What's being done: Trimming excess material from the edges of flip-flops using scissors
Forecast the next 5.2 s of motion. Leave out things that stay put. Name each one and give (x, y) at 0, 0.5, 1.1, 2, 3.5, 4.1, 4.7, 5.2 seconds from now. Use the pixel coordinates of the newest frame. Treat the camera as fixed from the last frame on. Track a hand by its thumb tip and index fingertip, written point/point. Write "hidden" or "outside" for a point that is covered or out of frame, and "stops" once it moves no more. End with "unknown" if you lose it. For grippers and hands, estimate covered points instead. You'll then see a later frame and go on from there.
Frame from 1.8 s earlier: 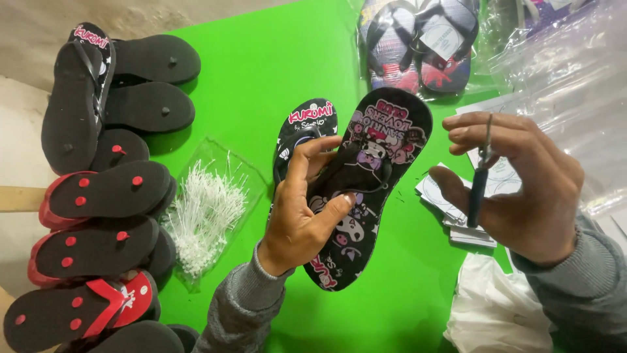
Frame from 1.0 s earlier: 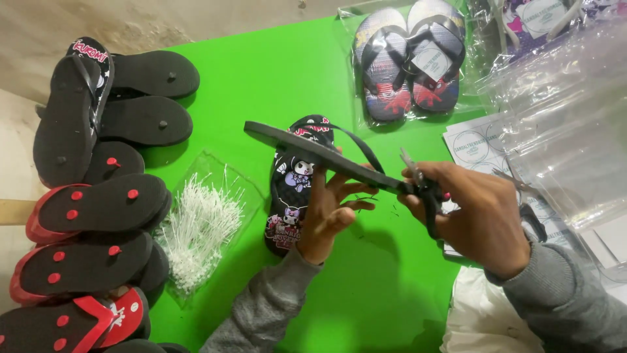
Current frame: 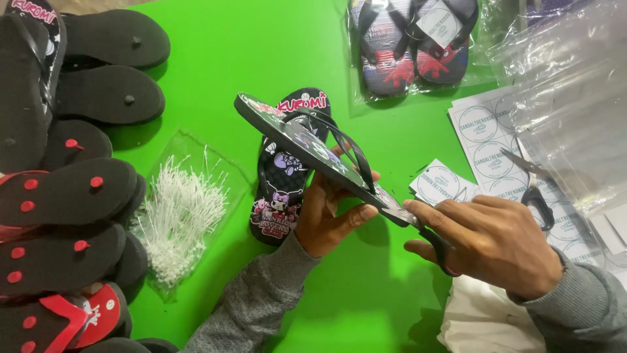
black Kuromi flip-flop: (321, 159) (329, 162) (338, 168) (345, 179) (379, 171) (398, 165) stops
black Kuromi flip-flop: (286, 169) (286, 169) (286, 169) (286, 169) (286, 169) (303, 156) (322, 159) (345, 176)
black-handled scissors: (421, 227) (418, 227) (419, 227) (411, 230) (458, 191) (442, 202) (423, 221) (423, 230)
left hand: (372, 210)/(346, 150) (376, 214)/(356, 152) (381, 216)/(359, 151) (385, 223)/(368, 156) (356, 184)/(366, 190) (335, 165)/(275, 108) (347, 172)/(285, 113) (350, 168)/(312, 133)
right hand: (409, 247)/(410, 207) (403, 248)/(405, 206) (399, 246)/(406, 206) (392, 244)/(398, 205) (420, 207)/(436, 167) (411, 228)/(419, 182) (397, 248)/(398, 204) (395, 266)/(391, 228)

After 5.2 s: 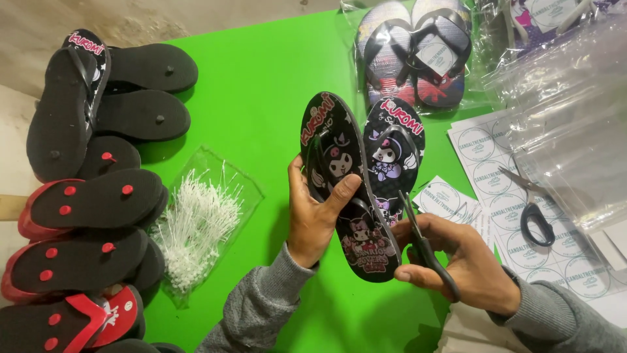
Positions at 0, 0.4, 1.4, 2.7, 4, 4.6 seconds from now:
black Kuromi flip-flop: (348, 188) (346, 179) (330, 179) (370, 160) (327, 151) (327, 156)
black-handled scissors: (421, 240) (438, 238) (453, 251) (457, 199) (414, 231) (413, 227)
left hand: (353, 180)/(319, 151) (347, 180)/(316, 144) (370, 217)/(364, 169) (371, 217)/(379, 180) (362, 195)/(332, 159) (363, 194)/(333, 163)
right hand: (396, 274)/(392, 239) (409, 259)/(410, 228) (412, 252)/(429, 228) (432, 220)/(420, 193) (394, 247)/(401, 207) (394, 241)/(402, 204)

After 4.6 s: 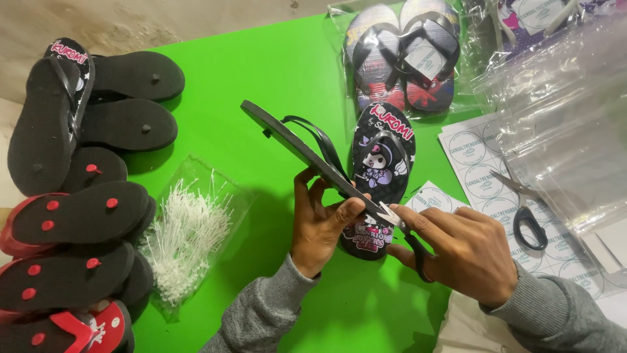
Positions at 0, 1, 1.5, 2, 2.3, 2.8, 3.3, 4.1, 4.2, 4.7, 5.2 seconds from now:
black Kuromi flip-flop: (318, 164) (312, 165) (315, 165) (316, 164) (316, 167) (319, 167) (321, 168) (323, 171) (324, 171) (326, 174) (326, 177)
left hand: (356, 202)/(325, 170) (359, 213)/(326, 177) (361, 216)/(329, 178) (363, 219)/(330, 179) (367, 225)/(330, 177) (372, 229)/(333, 177) (376, 234)/(336, 179) (381, 239)/(340, 182) (382, 239)/(341, 182) (382, 241)/(343, 183) (387, 244)/(348, 187)
right hand: (388, 248)/(396, 210) (383, 250)/(391, 212) (380, 254)/(391, 213) (384, 254)/(393, 215) (385, 259)/(394, 221) (383, 263)/(393, 218) (381, 257)/(392, 216) (384, 247)/(395, 218) (382, 251)/(394, 216) (386, 248)/(393, 216) (387, 248)/(392, 215)

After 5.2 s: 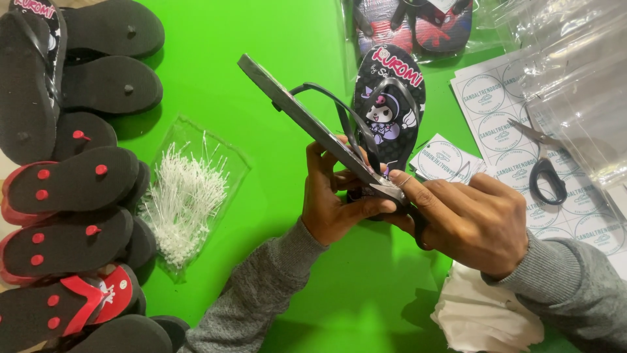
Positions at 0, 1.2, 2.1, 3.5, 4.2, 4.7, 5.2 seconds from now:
black Kuromi flip-flop: (321, 134) (324, 135) (304, 128) (315, 133) (311, 127) (311, 124) (309, 121)
left hand: (388, 205)/(346, 145) (392, 208)/(353, 151) (342, 169)/(320, 131) (347, 167)/(332, 139) (351, 171)/(329, 131) stops
right hand: (389, 209)/(393, 173) (384, 221)/(393, 173) (382, 223)/(395, 175) (391, 193)/(393, 164) (386, 202)/(394, 170) (387, 206)/(393, 174) (384, 212)/(395, 178)

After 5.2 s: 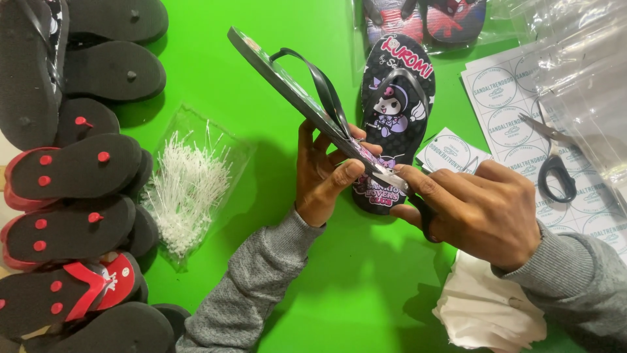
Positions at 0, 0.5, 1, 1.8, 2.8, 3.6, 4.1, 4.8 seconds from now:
right hand: (389, 206)/(401, 172) (384, 212)/(395, 167) (383, 215)/(394, 165) (385, 204)/(397, 167) (384, 215)/(397, 170) (386, 211)/(398, 171) (386, 222)/(395, 170) (386, 219)/(397, 169)

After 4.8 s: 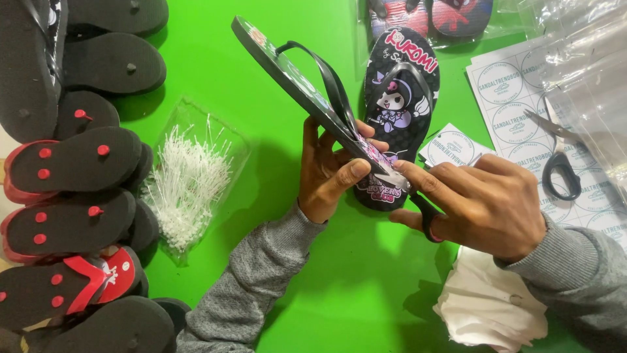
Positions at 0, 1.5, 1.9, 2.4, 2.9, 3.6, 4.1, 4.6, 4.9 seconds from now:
black Kuromi flip-flop: (317, 104) (311, 104) (315, 114) (337, 122) (346, 125) (366, 180) (359, 228) (356, 224) (359, 159)
black-handled scissors: (413, 194) (413, 189) (417, 189) (415, 191) (430, 193) (492, 172) (449, 211) (452, 211) (462, 197)
left hand: (366, 164)/(344, 119) (362, 161)/(338, 117) (333, 155)/(341, 110) (325, 154)/(361, 116) (357, 170)/(396, 145) (438, 211)/(407, 148) (403, 230)/(395, 203) (392, 226)/(392, 190) (393, 180)/(391, 166)
right hand: (388, 216)/(400, 165) (389, 201)/(401, 165) (387, 202)/(407, 161) (397, 190)/(396, 157) (400, 196)/(417, 161) (440, 197)/(458, 159) (421, 252)/(426, 190) (419, 253)/(427, 189) (416, 215)/(443, 169)

